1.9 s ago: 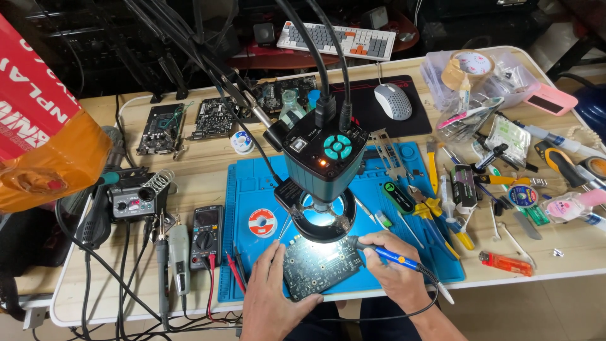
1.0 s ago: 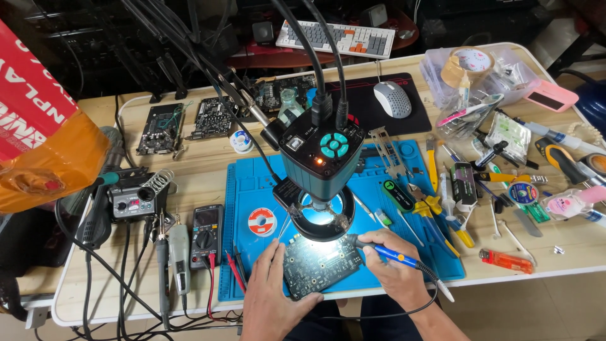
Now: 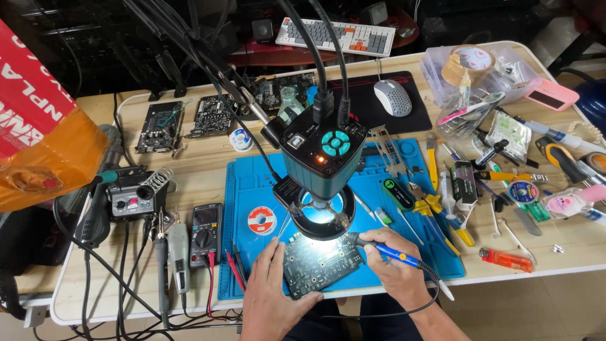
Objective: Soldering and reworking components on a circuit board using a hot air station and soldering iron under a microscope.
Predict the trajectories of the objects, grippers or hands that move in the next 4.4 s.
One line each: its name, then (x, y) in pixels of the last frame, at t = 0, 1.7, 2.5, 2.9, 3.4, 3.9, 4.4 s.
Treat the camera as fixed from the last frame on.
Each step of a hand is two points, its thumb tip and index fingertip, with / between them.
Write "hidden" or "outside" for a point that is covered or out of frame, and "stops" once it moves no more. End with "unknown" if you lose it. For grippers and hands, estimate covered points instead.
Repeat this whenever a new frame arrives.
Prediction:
metal tweezers: (284, 224) hidden hidden hidden (278, 215) (270, 227) (270, 224)
left hand: (320, 292)/(282, 243) outside (287, 228)/(283, 223) (275, 230)/(282, 223) (277, 218)/(277, 210) (268, 227)/(263, 221) (277, 227)/(273, 214)
right hand: (368, 246)/(361, 239) (378, 242)/(375, 238) (381, 246)/(378, 241) stops

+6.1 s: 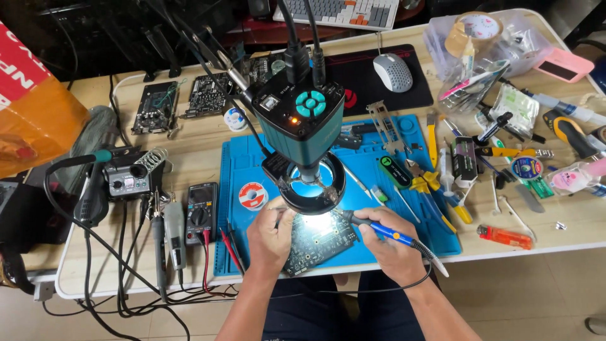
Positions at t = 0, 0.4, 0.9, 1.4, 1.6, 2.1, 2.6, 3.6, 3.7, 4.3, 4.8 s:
metal tweezers: (282, 212) (282, 213) (282, 214) (274, 210) (270, 210) (276, 211) (281, 212) (282, 211) (283, 212) (271, 199) (285, 216)
left hand: (289, 212)/(291, 199) (290, 213)/(291, 199) (290, 213)/(291, 199) (285, 210)/(287, 200) (281, 212)/(279, 200) (285, 211)/(286, 201) (288, 211)/(288, 197) (288, 212)/(289, 198) (288, 213)/(288, 200) (278, 199)/(271, 187) (296, 211)/(289, 205)

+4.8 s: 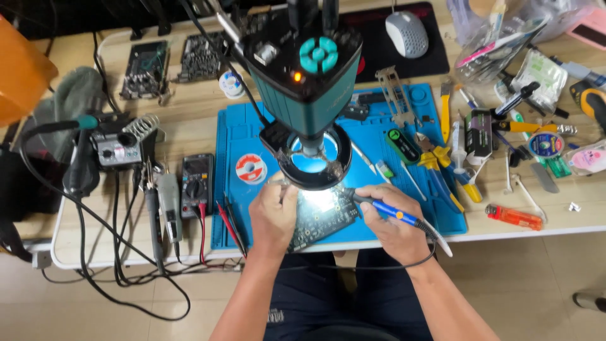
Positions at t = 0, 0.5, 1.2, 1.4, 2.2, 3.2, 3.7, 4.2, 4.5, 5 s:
left hand: (296, 185)/(288, 179) (297, 188)/(292, 200) (293, 191)/(292, 201) (293, 190)/(291, 202) (296, 190)/(295, 199) (296, 189)/(289, 205) stops

